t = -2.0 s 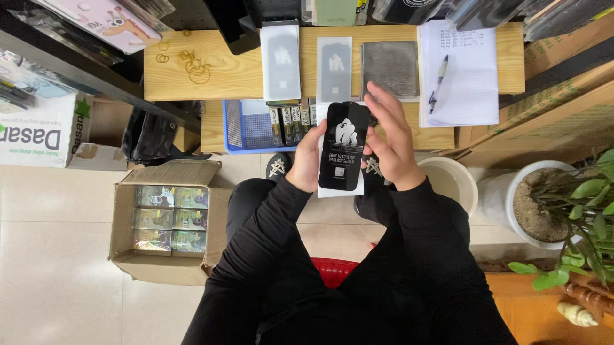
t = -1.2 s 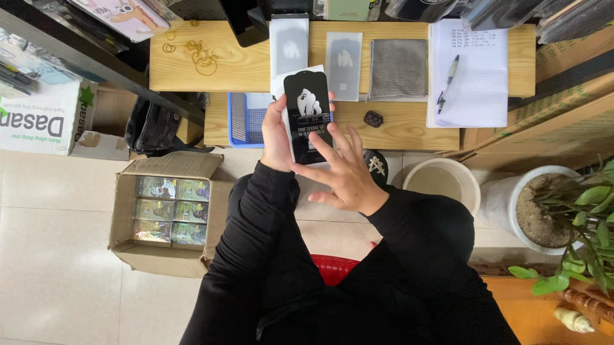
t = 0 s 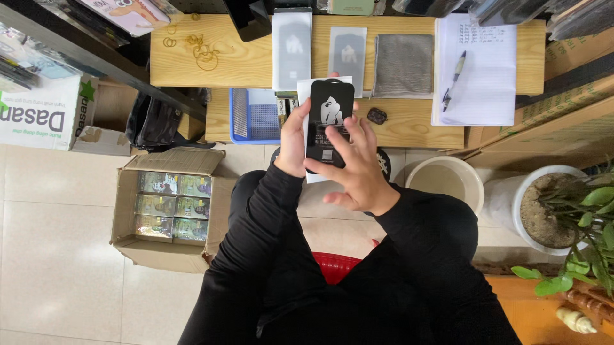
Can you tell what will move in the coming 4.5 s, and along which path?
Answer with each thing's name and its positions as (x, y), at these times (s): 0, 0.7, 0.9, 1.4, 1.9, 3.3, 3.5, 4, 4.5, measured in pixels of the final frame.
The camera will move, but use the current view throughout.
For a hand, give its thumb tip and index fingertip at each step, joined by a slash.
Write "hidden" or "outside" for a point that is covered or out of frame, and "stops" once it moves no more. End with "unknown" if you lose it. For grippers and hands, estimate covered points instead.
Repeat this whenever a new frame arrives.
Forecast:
black glass screen protector with gorilla print: (329, 125) (342, 137) (349, 151) (351, 156) (349, 145) (293, 105) (296, 106) (313, 112) (307, 113)
white translucent sleeve: (324, 128) (335, 142) (340, 151) (343, 154) (342, 147) (296, 107) (299, 108) (308, 110) (311, 116)
left hand: (311, 102)/(339, 82) (323, 99)/(357, 106) (342, 121)/(364, 126) (347, 124)/(369, 128) (334, 113)/(369, 115) (262, 82)/(300, 70) (267, 86)/(298, 74) (281, 90)/(298, 70) (275, 92)/(299, 73)
right hand: (327, 208)/(304, 170) (344, 183)/(322, 144) (365, 169)/(342, 126) (355, 166)/(348, 117) (377, 141)/(378, 93) (346, 180)/(325, 146) (345, 177)/(330, 141) (327, 196)/(313, 162) (343, 180)/(327, 153)

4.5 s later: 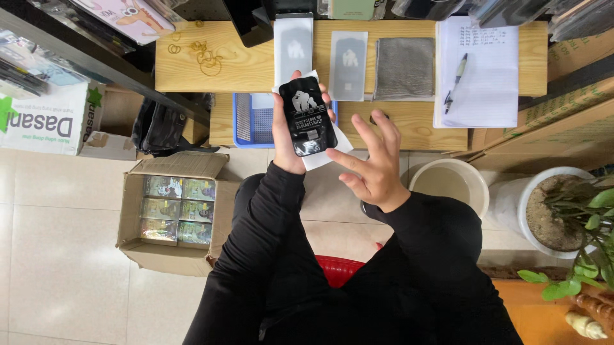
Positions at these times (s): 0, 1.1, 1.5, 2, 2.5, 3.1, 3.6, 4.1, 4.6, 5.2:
black glass screen protector with gorilla print: (308, 116) (330, 134) (349, 144) (361, 134) (356, 132) (397, 127) (395, 121) (397, 121) (397, 123) (397, 127)
white translucent sleeve: (312, 120) (317, 129) (339, 130) (349, 129) (334, 128) (331, 132) (331, 135) (335, 138) (337, 140) (339, 142)
left hand: (276, 96)/(299, 77) (324, 107)/(330, 84) (348, 121)/(361, 96) (375, 143)/(361, 93) (348, 124)/(333, 84) (339, 124)/(336, 86) (335, 126)/(342, 85) (339, 129)/(348, 89) (342, 132)/(353, 93) (345, 136)/(356, 95)
right hand: (344, 183)/(327, 156) (339, 193)/(321, 161) (370, 167)/(353, 131) (385, 131)/(382, 100) (365, 133)/(358, 108) (426, 132)/(388, 116) (420, 122)/(388, 108) (425, 123)/(393, 104) (423, 126)/(392, 107) (423, 130)/(390, 111)

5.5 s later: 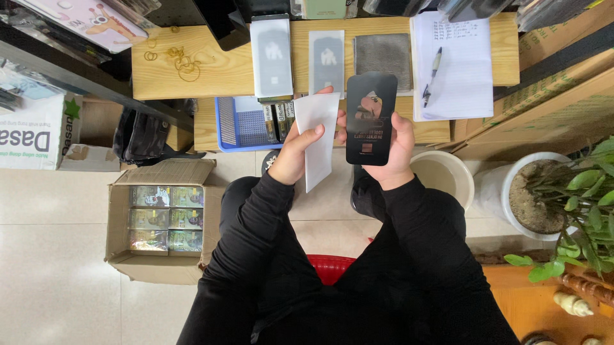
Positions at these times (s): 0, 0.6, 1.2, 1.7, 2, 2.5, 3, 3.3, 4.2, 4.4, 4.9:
black glass screen protector with gorilla print: (370, 118) (348, 119) (322, 118) (309, 115) (309, 114) (310, 112) (307, 113) (295, 120) (326, 145) (332, 156) (338, 175)
white translucent sleeve: (317, 140) (314, 126) (297, 126) (287, 128) (286, 128) (289, 130) (291, 132) (288, 126) (321, 144) (325, 151) (316, 170)
left hand: (323, 133)/(331, 94) (327, 125)/(316, 89) (290, 114)/(295, 77) (259, 101)/(290, 77) (261, 103)/(293, 80) (263, 105)/(296, 82) (257, 104)/(306, 84) (239, 100)/(307, 91) (309, 113)/(347, 119) (329, 126)/(351, 128) (329, 128)/(367, 169)
right hand: (396, 116)/(363, 104) (355, 123)/(356, 99) (320, 159)/(347, 101) (318, 152)/(351, 117) (320, 147)/(350, 118) (322, 145)/(351, 116) (316, 153)/(351, 118) (301, 172)/(332, 128) (361, 135)/(362, 111) (347, 154)/(339, 132) (363, 173)/(330, 133)

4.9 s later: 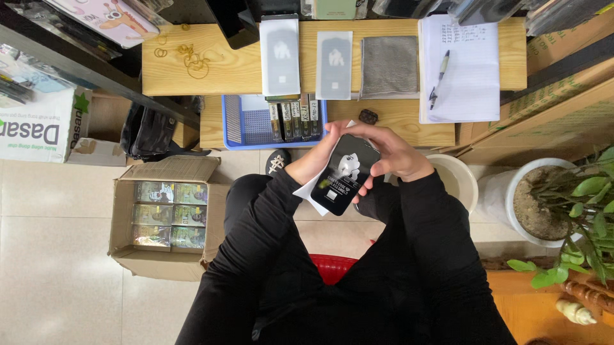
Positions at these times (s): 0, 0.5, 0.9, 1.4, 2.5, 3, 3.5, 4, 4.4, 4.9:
black glass screen protector with gorilla print: (345, 173) (410, 120) (431, 114) (413, 121) (342, 114) (352, 127) (352, 112) (332, 106) (326, 98) (354, 110)
white translucent sleeve: (323, 168) (344, 168) (346, 169) (351, 176) (340, 136) (352, 125) (352, 111) (333, 105) (326, 97) (354, 110)
left hand: (337, 127)/(373, 169) (363, 149)/(378, 156) (363, 161)/(358, 166) (371, 169)/(373, 170) (333, 118)/(341, 116) (329, 111)/(343, 106) (330, 112)/(334, 108) (322, 107)/(326, 103) (315, 101)/(311, 92) (337, 117)/(326, 105)
right hand: (371, 171)/(338, 132) (462, 108)/(409, 77) (487, 94)/(437, 71) (463, 94)/(410, 76) (364, 122)/(368, 126) (376, 116)/(381, 118) (370, 111)/(370, 113) (363, 119)/(361, 120) (352, 127)/(352, 125) (359, 118)/(393, 103)

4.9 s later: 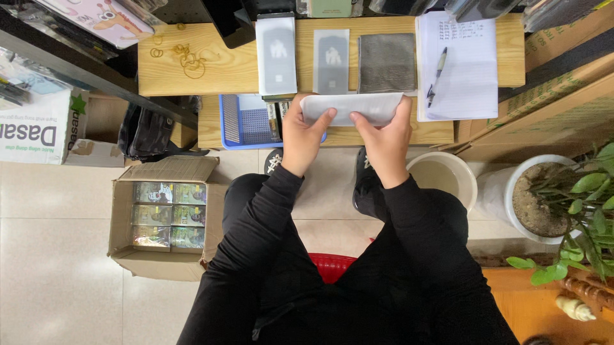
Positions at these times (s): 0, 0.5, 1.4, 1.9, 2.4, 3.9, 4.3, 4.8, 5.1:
black glass screen protector with gorilla print: (350, 109) (347, 110) (339, 102) (340, 105) (348, 109) (323, 96) (272, 78) (278, 55) (278, 54)
white translucent sleeve: (350, 109) (347, 110) (339, 102) (340, 105) (348, 109) (323, 96) (272, 78) (278, 55) (278, 54)
left hand: (334, 116)/(323, 105) (339, 119)/(317, 102) (317, 103)/(315, 96) (304, 99)/(315, 97) (340, 121)/(319, 99) (297, 99)/(305, 93) (271, 83)/(248, 68) (271, 63)/(274, 54) (283, 70)/(276, 58)
right hand: (355, 117)/(390, 102) (344, 118)/(379, 118) (372, 109)/(371, 107) (364, 112)/(366, 102) (345, 120)/(370, 109) (350, 124)/(343, 114) (325, 147)/(325, 133) (319, 164)/(317, 147) (321, 169)/(316, 153)

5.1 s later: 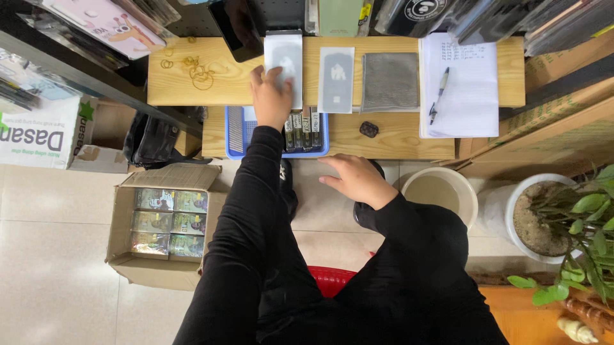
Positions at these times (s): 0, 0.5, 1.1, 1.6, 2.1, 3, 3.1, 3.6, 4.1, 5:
screen protector in white translucent sleeve: (336, 80) (336, 80) (336, 99) (359, 119) (368, 116) (322, 101) (327, 104) (332, 101) (328, 107) (338, 141)
left hand: (289, 84)/(282, 73) (332, 101)/(319, 90) (331, 122)/(328, 125) (331, 138)/(309, 120) (366, 178)/(357, 178) (325, 97)/(329, 106) (329, 98)/(332, 107) (341, 101)/(341, 110) (331, 111)/(336, 116) (320, 116)/(363, 133)
right hand: (324, 182)/(319, 166) (332, 167)/(333, 158) (354, 135)/(358, 129) (353, 136)/(350, 130) (363, 134)/(362, 133) (299, 175)/(316, 152) (308, 169)/(314, 167) (333, 144)/(342, 144) (335, 145)/(338, 154) (354, 166)/(355, 164)

